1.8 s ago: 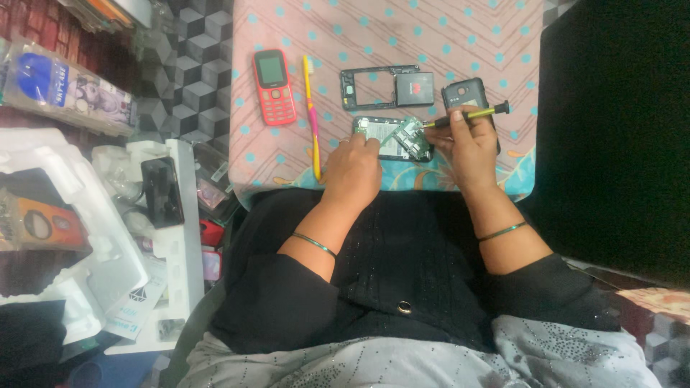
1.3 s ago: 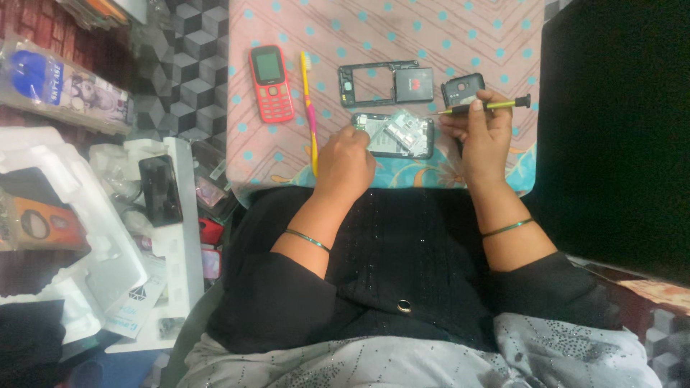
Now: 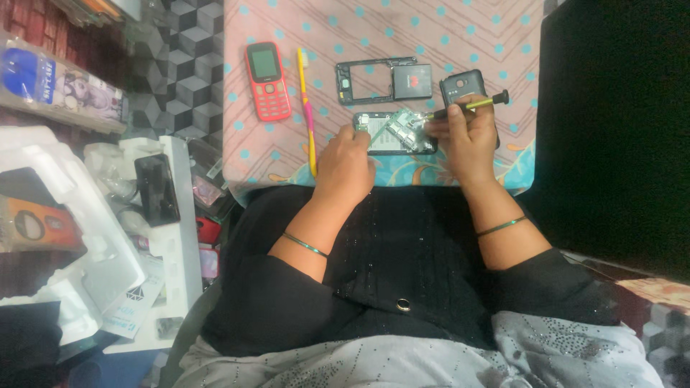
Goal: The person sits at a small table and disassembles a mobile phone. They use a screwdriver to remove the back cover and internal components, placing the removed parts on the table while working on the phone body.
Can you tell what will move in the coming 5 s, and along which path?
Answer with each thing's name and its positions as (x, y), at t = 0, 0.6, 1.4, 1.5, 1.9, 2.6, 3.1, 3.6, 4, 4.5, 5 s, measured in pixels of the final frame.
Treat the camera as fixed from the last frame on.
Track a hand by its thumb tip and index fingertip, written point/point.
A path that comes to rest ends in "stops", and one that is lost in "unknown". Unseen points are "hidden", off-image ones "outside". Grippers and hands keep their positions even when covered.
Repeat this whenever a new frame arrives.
yellow and black screwdriver: (467, 108) (471, 117) (452, 125) (455, 122) (442, 129) (437, 126) (437, 127) (436, 126) (438, 125) stops
left hand: (371, 161)/(367, 143) (355, 145)/(359, 124) (401, 160)/(382, 114) (403, 160)/(383, 115) (398, 157)/(379, 117) stops
right hand: (453, 108)/(460, 101) (442, 112)/(454, 106) (427, 124)/(430, 116) (425, 125)/(428, 118) (413, 128)/(420, 118) (409, 129)/(418, 119) (408, 129)/(417, 119) (409, 129)/(418, 119) (410, 128)/(419, 121) (410, 128)/(421, 121) (415, 125)/(426, 121)

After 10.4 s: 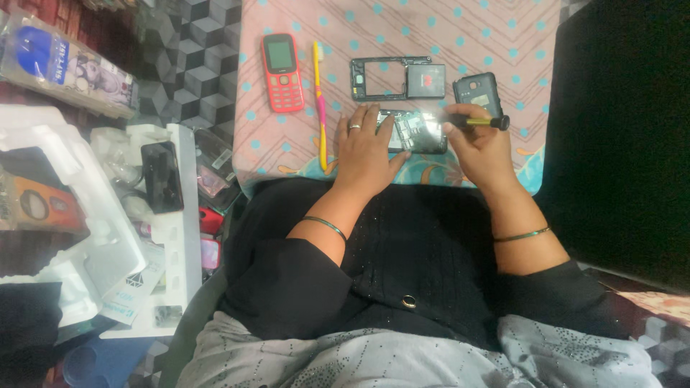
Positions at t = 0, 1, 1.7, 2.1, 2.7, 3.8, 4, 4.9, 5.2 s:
yellow and black screwdriver: (472, 121) (453, 123) (453, 125) (452, 125) (451, 126) (462, 121) (474, 119) (457, 127) (455, 128)
right hand: (444, 128)/(447, 119) (429, 127)/(435, 121) (426, 130)/(437, 121) (425, 131)/(435, 123) (425, 130)/(436, 120) (435, 123)/(444, 116) (446, 118)/(455, 111) (427, 128)/(438, 119) (426, 129)/(437, 121)

